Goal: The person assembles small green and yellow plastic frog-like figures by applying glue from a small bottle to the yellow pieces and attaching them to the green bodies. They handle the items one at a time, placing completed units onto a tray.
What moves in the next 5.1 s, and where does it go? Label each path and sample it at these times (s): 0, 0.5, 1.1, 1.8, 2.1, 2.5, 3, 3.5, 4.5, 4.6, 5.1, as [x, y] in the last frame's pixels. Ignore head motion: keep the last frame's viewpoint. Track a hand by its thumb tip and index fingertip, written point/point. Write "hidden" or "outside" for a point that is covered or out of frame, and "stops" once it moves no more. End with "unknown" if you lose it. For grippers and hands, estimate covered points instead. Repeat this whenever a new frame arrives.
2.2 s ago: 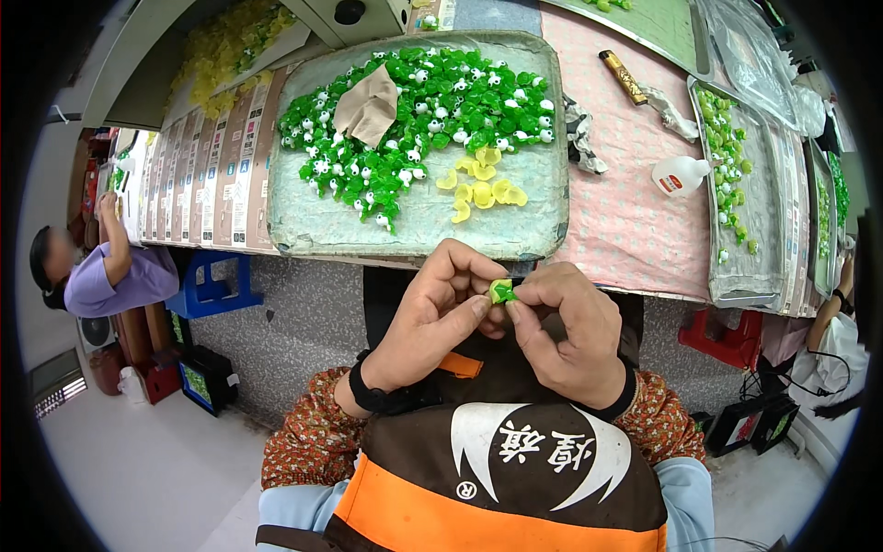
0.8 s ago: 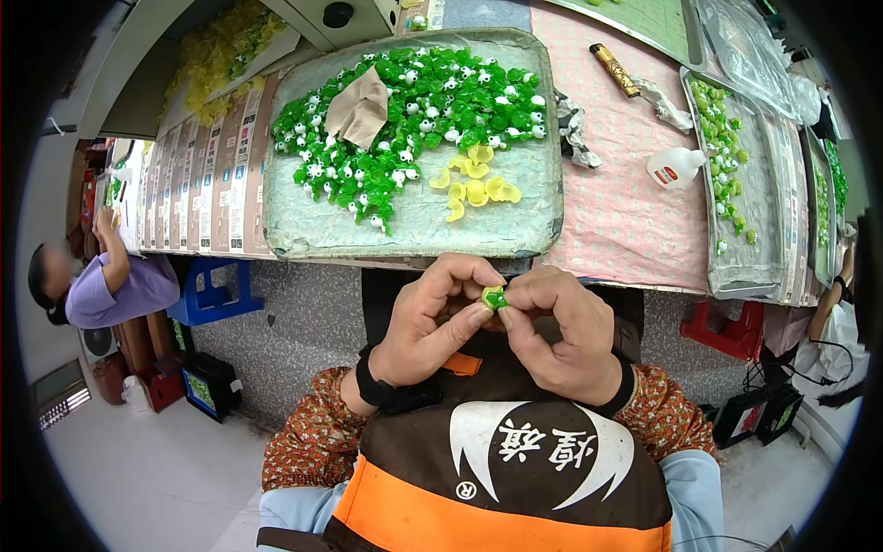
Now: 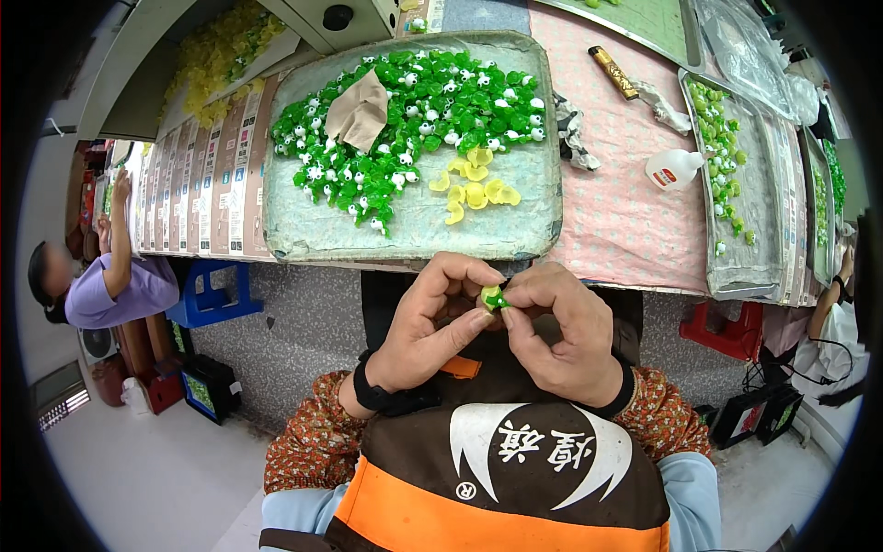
green frog figure with yellow cap: [493, 298] [490, 298] [496, 299] [487, 298] [487, 297] [488, 298] [488, 298] [487, 301] [500, 300] [511, 302] [626, 311]
left hand: [486, 315]/[490, 274] [475, 304]/[477, 275] [485, 315]/[484, 282] [478, 310]/[475, 280] [481, 316]/[475, 276] [480, 313]/[475, 280] [475, 308]/[479, 282] [465, 295]/[477, 284] [500, 306]/[495, 281] [515, 305]/[509, 282] [622, 318]/[635, 289]
right hand: [511, 307]/[517, 295] [509, 310]/[515, 300] [512, 309]/[520, 297] [511, 308]/[516, 289] [508, 306]/[513, 288] [508, 306]/[515, 289] [508, 307]/[517, 293] [508, 309]/[515, 297] [541, 329]/[563, 305] [614, 294]/[634, 279] [730, 197]/[729, 184]

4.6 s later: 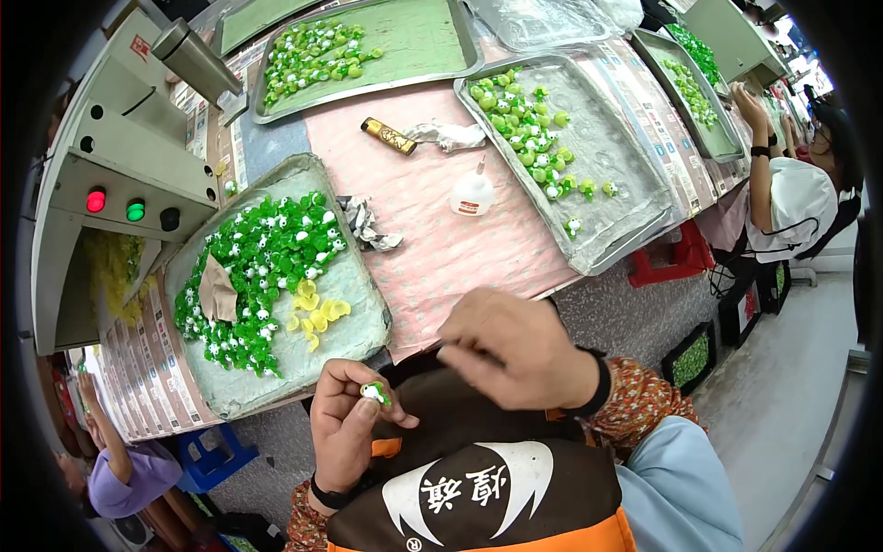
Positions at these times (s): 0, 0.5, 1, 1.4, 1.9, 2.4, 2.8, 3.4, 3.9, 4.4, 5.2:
green frog figure with yellow cap: [375, 395] [466, 361] [462, 338] [459, 342] [439, 348] [440, 345] [442, 349] [435, 341] [439, 338] [432, 357] [435, 378]
green frog figure with yellow cap: hidden [558, 159] [569, 185] [494, 333] [471, 341] [472, 339] [473, 338] [572, 155] stops
left hand: [374, 397]/[370, 378] [463, 369]/[468, 337] [470, 339]/[476, 319] [493, 343]/[488, 311] [471, 352]/[465, 321] [473, 347]/[471, 320] [470, 345]/[475, 323] [431, 338]/[437, 300] [424, 344]/[431, 317] [410, 354]/[421, 349] [420, 377]/[419, 369]
right hand: [450, 351]/[457, 332] [565, 167]/[560, 154] [578, 198]/[579, 175] [508, 336]/[510, 326] [492, 347]/[492, 330] [491, 347]/[492, 323] [489, 342]/[490, 324] [494, 335]/[494, 304] [454, 348]/[458, 333] [448, 365]/[454, 354] [447, 386]/[453, 375]

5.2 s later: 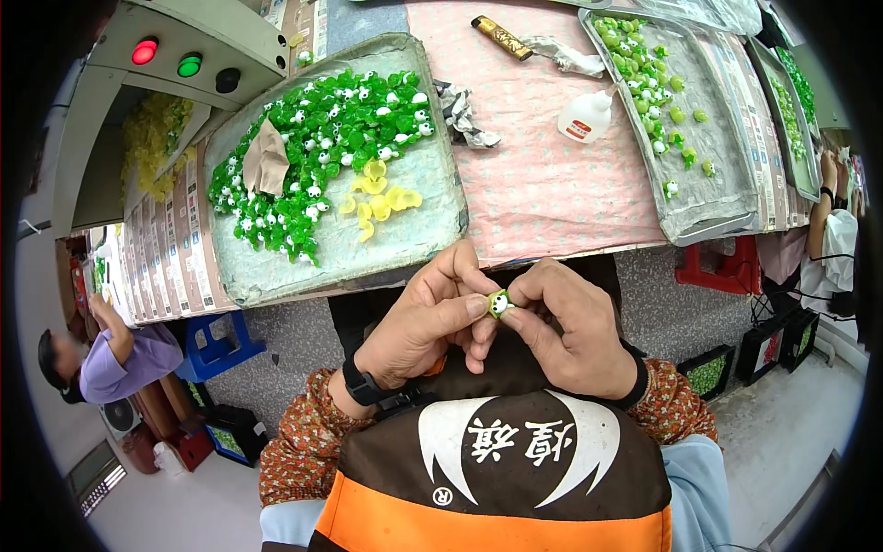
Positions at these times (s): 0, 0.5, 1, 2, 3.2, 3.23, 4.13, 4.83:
left hand: [484, 297]/[484, 288] [490, 299]/[487, 292] [492, 301]/[486, 296] [478, 297]/[478, 277] [483, 319]/[495, 308] [480, 318]/[491, 307] [473, 310]/[480, 285] [482, 314]/[485, 279]

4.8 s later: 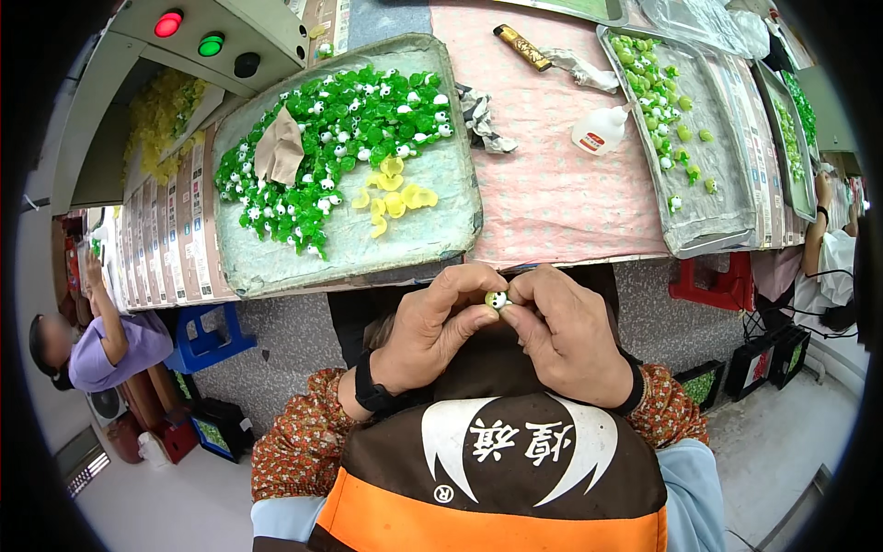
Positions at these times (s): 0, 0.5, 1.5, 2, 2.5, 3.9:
green frog figure with yellow cap: [497, 299] [491, 291] [560, 291] [562, 279] [556, 263] [549, 263]
left hand: [491, 315]/[494, 281] [479, 301]/[492, 259] [561, 300]/[564, 275] [559, 268]/[567, 273] [566, 268]/[572, 258] [559, 271]/[569, 257]
right hand: [510, 313]/[520, 300] [513, 305]/[522, 288] [577, 305]/[590, 285] [706, 191]/[713, 176] [686, 170]/[689, 157] [676, 221]/[689, 205]

